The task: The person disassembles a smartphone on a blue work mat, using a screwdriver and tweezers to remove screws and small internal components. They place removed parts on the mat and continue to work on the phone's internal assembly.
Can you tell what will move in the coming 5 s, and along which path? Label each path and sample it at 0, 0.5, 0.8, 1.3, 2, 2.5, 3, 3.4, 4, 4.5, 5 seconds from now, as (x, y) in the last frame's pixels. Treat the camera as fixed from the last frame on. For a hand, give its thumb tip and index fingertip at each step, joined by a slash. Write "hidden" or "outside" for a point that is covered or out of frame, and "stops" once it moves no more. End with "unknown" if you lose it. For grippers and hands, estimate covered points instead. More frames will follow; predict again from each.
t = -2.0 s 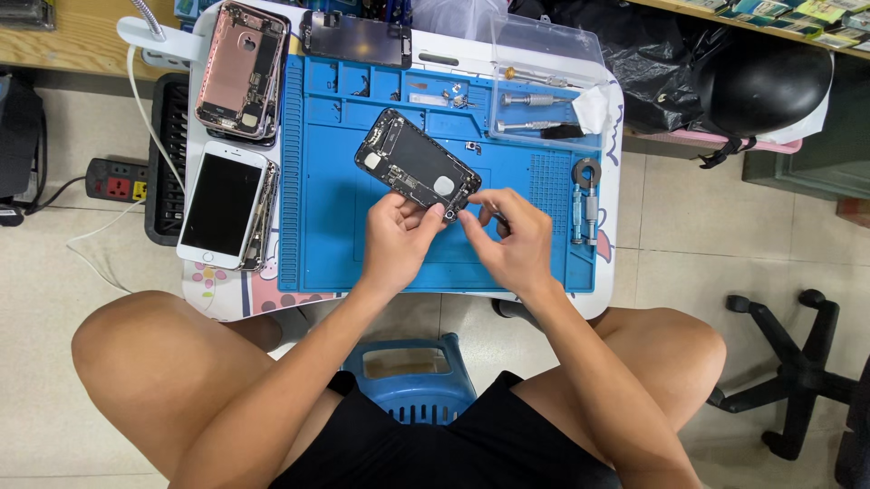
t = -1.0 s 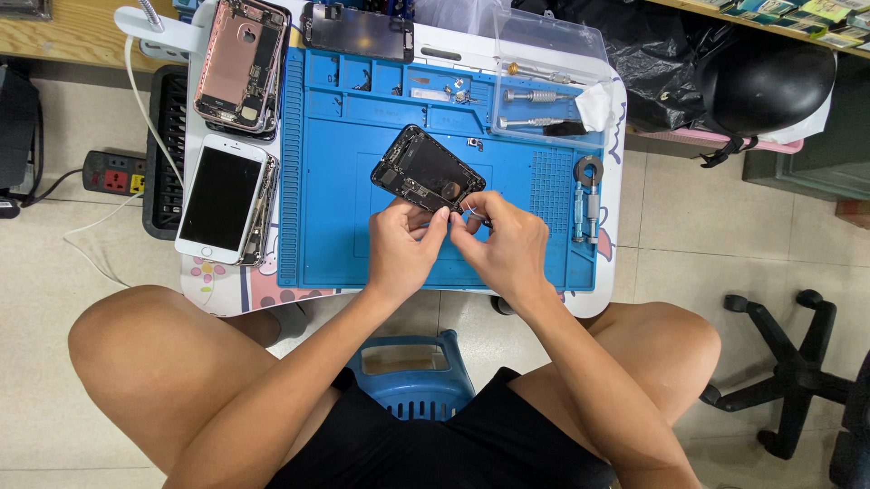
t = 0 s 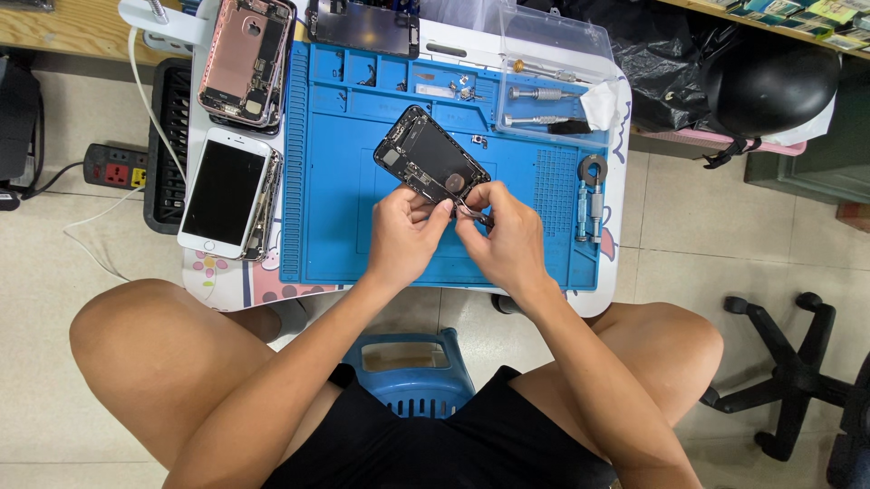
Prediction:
black opened phone housing: (431, 159) (425, 158) (425, 159) (437, 164) (434, 214) (425, 211) (424, 210) (425, 208) (425, 211) (424, 212) (430, 217)
metal tweezers: (476, 215) (481, 211) (482, 211) (523, 192) (506, 194) (523, 207) (523, 216) (527, 222) (521, 213) (548, 203) (533, 205)
left hand: (449, 202)/(446, 191) (448, 200)/(443, 190) (450, 201)/(444, 189) (451, 191)/(433, 178) (444, 238)/(456, 204) (452, 236)/(467, 218) (451, 234)/(465, 218) (451, 234)/(465, 221) (449, 233)/(462, 219) (448, 235)/(462, 218) (435, 244)/(447, 201)
right hand: (464, 215)/(471, 209) (472, 209)/(471, 209) (470, 209)/(470, 206) (492, 183)/(490, 187) (486, 202)/(496, 180) (516, 199)/(505, 187) (524, 200)/(507, 174) (530, 208)/(506, 197) (542, 197)/(529, 179) (510, 196)/(505, 194) (512, 191)/(501, 190)

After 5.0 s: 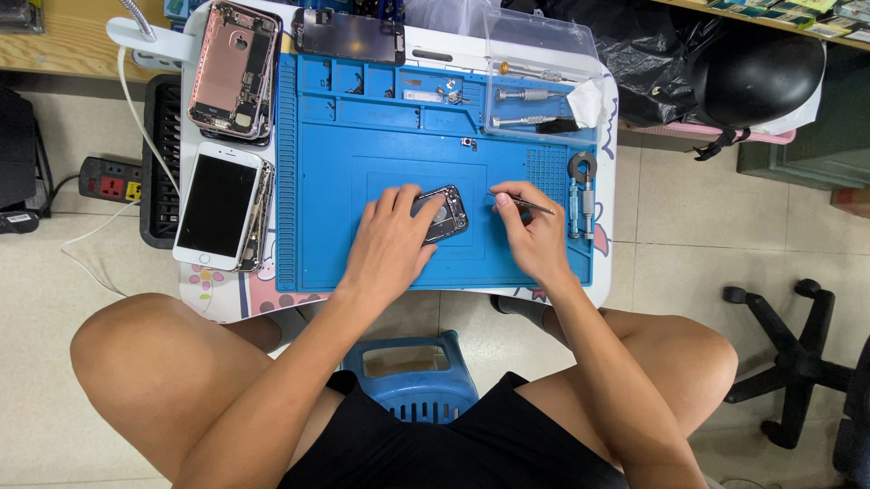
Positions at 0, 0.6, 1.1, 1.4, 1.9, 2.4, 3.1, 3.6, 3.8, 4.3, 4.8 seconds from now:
metal tweezers: (523, 204) (516, 209) (502, 218) (502, 216) (492, 238) (488, 248) (486, 250) (489, 248) (492, 244) (491, 240) (492, 214)
right hand: (503, 191)/(491, 190) (501, 208)/(498, 201) (476, 212)/(476, 209) (475, 209)/(478, 207) (467, 218)/(470, 218) (465, 224)/(466, 227) (464, 222)/(465, 228) (464, 220)/(465, 226) (463, 219)/(464, 223) (465, 218)/(463, 224) (467, 211)/(470, 210)

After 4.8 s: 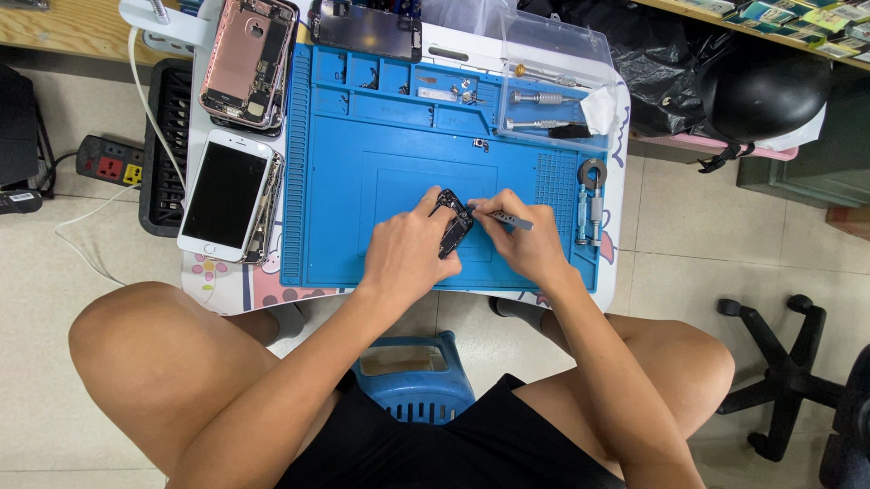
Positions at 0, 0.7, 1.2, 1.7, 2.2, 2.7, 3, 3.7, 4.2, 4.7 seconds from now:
metal tweezers: (503, 217) (503, 210) (504, 216) (504, 227) (504, 226) (501, 236) (501, 241) (495, 243) (504, 229) (500, 236)

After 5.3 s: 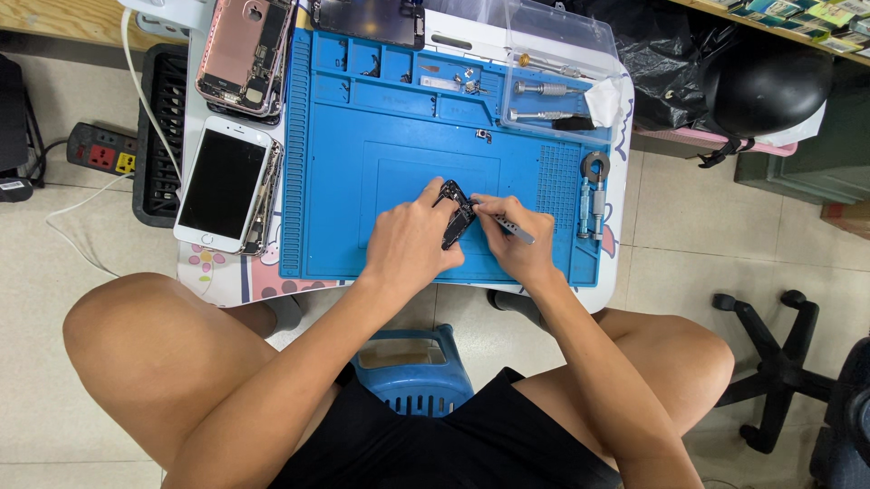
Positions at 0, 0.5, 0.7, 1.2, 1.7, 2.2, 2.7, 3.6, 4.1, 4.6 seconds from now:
black opened phone housing: (449, 216) (442, 214) (430, 207) (425, 207) (422, 202) (421, 202) (422, 201) (425, 203) (424, 201) (428, 207)
metal tweezers: (507, 224) (519, 208) (529, 200) (520, 188) (505, 189) (546, 184) (542, 175) stops
left hand: (448, 245)/(450, 209) (442, 243)/(452, 205) (435, 232)/(450, 198) (437, 232)/(455, 206) (438, 233)/(459, 215) (434, 231)/(465, 217) (435, 233)/(466, 217) (434, 234)/(467, 219) (430, 237)/(466, 209) (432, 243)/(439, 192)
right hand: (479, 203)/(481, 212) (483, 196)/(486, 195) (492, 193)/(499, 191) (490, 188)/(493, 197) (488, 183)/(490, 190) (528, 198)/(537, 162) (510, 200)/(535, 160) (595, 208)/(605, 198) (602, 215)/(612, 193) (601, 215)/(610, 207)

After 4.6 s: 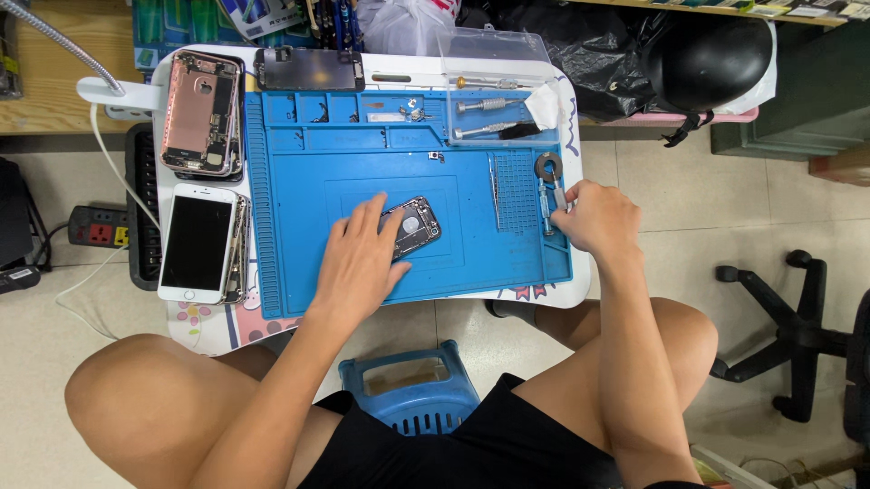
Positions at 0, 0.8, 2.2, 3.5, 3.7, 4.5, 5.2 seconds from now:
black opened phone housing: (393, 232) (401, 231) (423, 200) stops
silver precision screwdriver: (560, 198) (556, 178) (431, 215) (433, 218) (432, 217) (435, 219) (422, 227)
left hand: (403, 266)/(400, 217) (384, 253)/(383, 224) (397, 232)/(399, 212) stops
right hand: (561, 212)/(569, 203) (540, 186)/(553, 163) (418, 225)/(429, 214) (422, 218)/(432, 210) (424, 215)/(433, 211) (430, 216)/(432, 214) (432, 235)/(416, 219)

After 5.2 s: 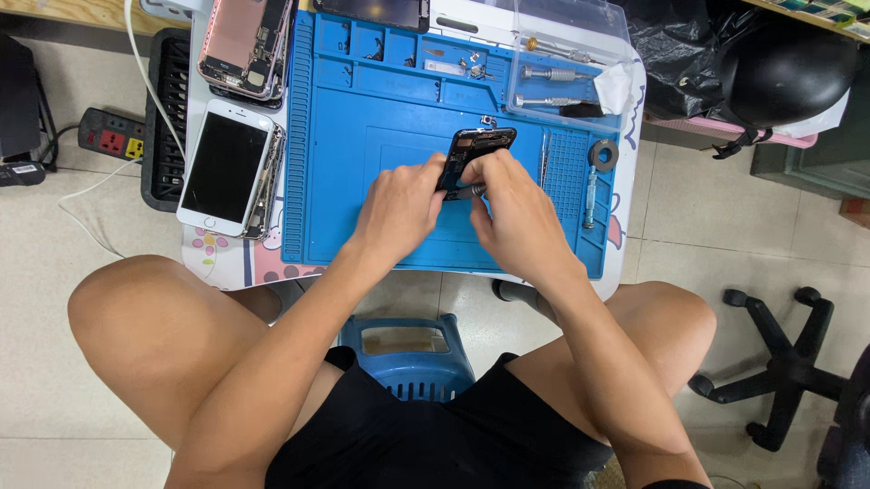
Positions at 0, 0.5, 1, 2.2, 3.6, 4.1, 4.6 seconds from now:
right hand: (481, 201)/(469, 180) (477, 190)/(475, 179) (471, 179)/(469, 169) (478, 187)/(470, 184) (472, 183)/(467, 172) (470, 189)/(466, 183) (473, 193)/(465, 183)

